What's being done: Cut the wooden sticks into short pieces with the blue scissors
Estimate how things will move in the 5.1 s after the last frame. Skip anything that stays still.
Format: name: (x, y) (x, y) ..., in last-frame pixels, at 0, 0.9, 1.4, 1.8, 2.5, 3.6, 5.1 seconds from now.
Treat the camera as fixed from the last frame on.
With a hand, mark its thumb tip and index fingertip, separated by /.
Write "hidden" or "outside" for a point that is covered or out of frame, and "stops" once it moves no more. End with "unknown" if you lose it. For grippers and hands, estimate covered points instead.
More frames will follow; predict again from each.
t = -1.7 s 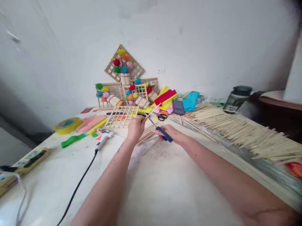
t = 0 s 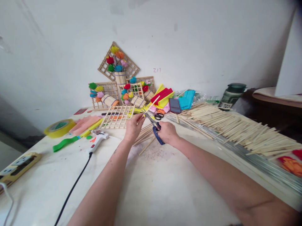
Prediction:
blue-handled scissors: (155, 126) (160, 119) (159, 120) (160, 119) (161, 119) (163, 116) (159, 123)
thin wooden stick: (151, 106) (157, 96) (155, 97) (156, 97) (159, 97) (160, 97) (153, 106)
left hand: (144, 119)/(144, 115) (163, 130)/(160, 133) (163, 132)/(162, 135) (161, 132)/(160, 130) (163, 130)/(163, 131) (165, 128)/(162, 132) (144, 118)/(144, 116)
right hand: (155, 129)/(158, 129) (161, 122)/(167, 117) (161, 122)/(166, 117) (161, 121)/(167, 116) (161, 121)/(167, 118) (163, 118)/(168, 116) (156, 128)/(159, 131)

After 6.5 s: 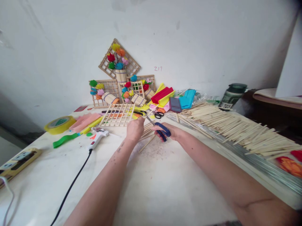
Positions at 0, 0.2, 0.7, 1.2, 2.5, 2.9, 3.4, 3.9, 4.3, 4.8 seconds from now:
blue-handled scissors: (157, 126) (157, 126) (156, 127) (157, 126) (156, 127) (155, 126) (153, 126) (147, 123) stops
thin wooden stick: (147, 114) (148, 114) (146, 115) (147, 114) (146, 115) (146, 114) (144, 115) (141, 112) stops
left hand: (143, 121)/(142, 123) (143, 120)/(143, 122) (143, 120)/(142, 122) (143, 120)/(142, 121) (142, 119)/(143, 122) (142, 118)/(142, 123) (141, 120)/(139, 121) (137, 116)/(137, 118) (138, 115)/(137, 117) (138, 116)/(137, 119)
right hand: (151, 128)/(156, 133) (150, 129)/(155, 133) (153, 132)/(157, 134) (151, 132)/(157, 133) (149, 132)/(155, 134) (151, 133)/(155, 133) (152, 132)/(154, 133) (145, 128)/(148, 128) stops

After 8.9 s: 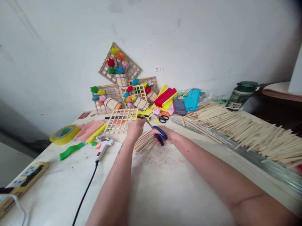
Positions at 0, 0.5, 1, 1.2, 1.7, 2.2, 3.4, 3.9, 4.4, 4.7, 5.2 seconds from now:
left hand: (145, 121)/(145, 124) (145, 121)/(145, 126) (143, 121)/(143, 125) (143, 121)/(143, 125) (142, 121)/(142, 125) (142, 122)/(141, 129) (144, 123)/(145, 127) (143, 122)/(142, 129) (142, 122)/(140, 130) (143, 122)/(142, 125) (143, 122)/(142, 126)

